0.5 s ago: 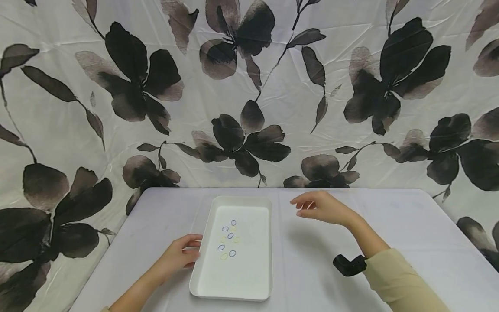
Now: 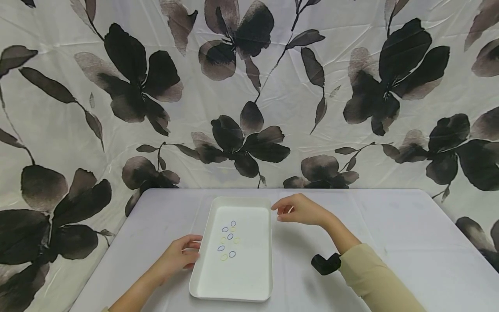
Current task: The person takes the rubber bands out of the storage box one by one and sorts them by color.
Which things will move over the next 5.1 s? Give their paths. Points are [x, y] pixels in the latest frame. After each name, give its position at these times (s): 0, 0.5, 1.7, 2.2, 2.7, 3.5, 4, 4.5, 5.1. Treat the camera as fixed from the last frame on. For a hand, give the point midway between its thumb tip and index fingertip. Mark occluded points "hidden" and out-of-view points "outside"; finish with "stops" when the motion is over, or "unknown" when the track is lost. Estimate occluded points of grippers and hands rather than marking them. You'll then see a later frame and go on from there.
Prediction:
yellow rubber band: [237, 240] [237, 240] [237, 240] [237, 240] hidden hidden [238, 240] [243, 237] [247, 232]
right hand: [267, 214] [247, 222] [231, 236] [231, 240] [232, 240] [231, 240] [235, 237] [238, 235] [241, 230]

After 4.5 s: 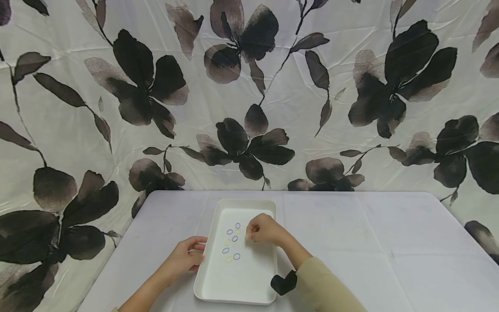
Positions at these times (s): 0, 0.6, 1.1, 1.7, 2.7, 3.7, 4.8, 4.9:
yellow rubber band: [247, 239] [251, 234] [260, 228] [275, 227] [292, 226] [290, 230] stops
right hand: [243, 237] [246, 232] [254, 225] [270, 222] [285, 222] [282, 226] [278, 213] [275, 211]

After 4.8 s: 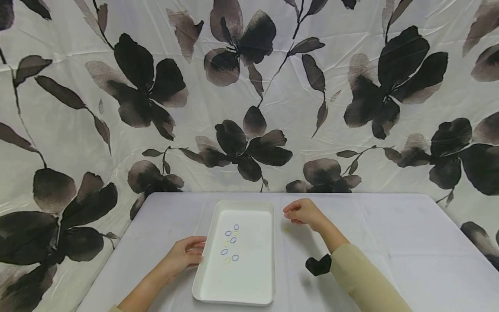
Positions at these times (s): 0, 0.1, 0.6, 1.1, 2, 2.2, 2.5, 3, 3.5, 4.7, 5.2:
right hand: [277, 213] [274, 211] [263, 210] [251, 214] [234, 228] [231, 231] stops

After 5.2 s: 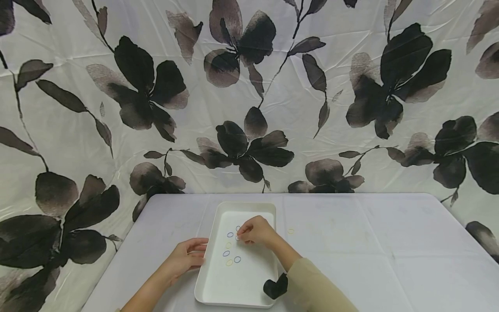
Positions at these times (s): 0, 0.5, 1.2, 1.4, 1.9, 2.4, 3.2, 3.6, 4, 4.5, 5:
blue rubber band: [238, 239] [242, 238] [254, 238] [257, 237] [266, 238] [276, 238] [288, 244] stops
right hand: [232, 236] [235, 233] [247, 233] [251, 233] [259, 234] [269, 234] [281, 240] stops

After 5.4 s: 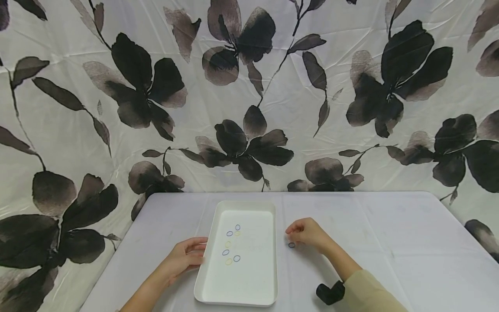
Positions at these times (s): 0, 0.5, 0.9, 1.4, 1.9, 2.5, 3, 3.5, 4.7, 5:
right hand: [280, 234] [274, 229] [267, 226] [257, 226] [248, 229] [241, 233] [236, 240] [232, 250] [234, 258] [236, 254]

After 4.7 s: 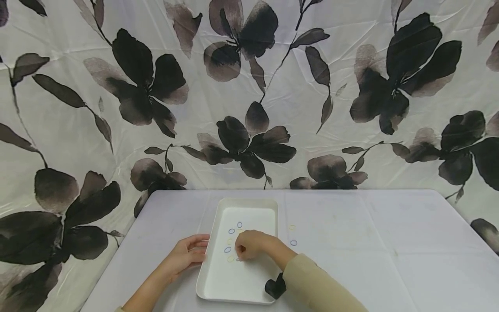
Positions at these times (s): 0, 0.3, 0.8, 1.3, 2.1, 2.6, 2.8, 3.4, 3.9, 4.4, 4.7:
blue rubber band: [239, 258] [241, 256] [243, 245] [246, 236] [253, 229] [259, 227] [261, 226] [268, 226] [275, 229] [281, 232] [286, 232]
right hand: [236, 256] [238, 252] [238, 241] [239, 233] [246, 227] [251, 223] [253, 223] [260, 223] [267, 224] [273, 226] [278, 227]

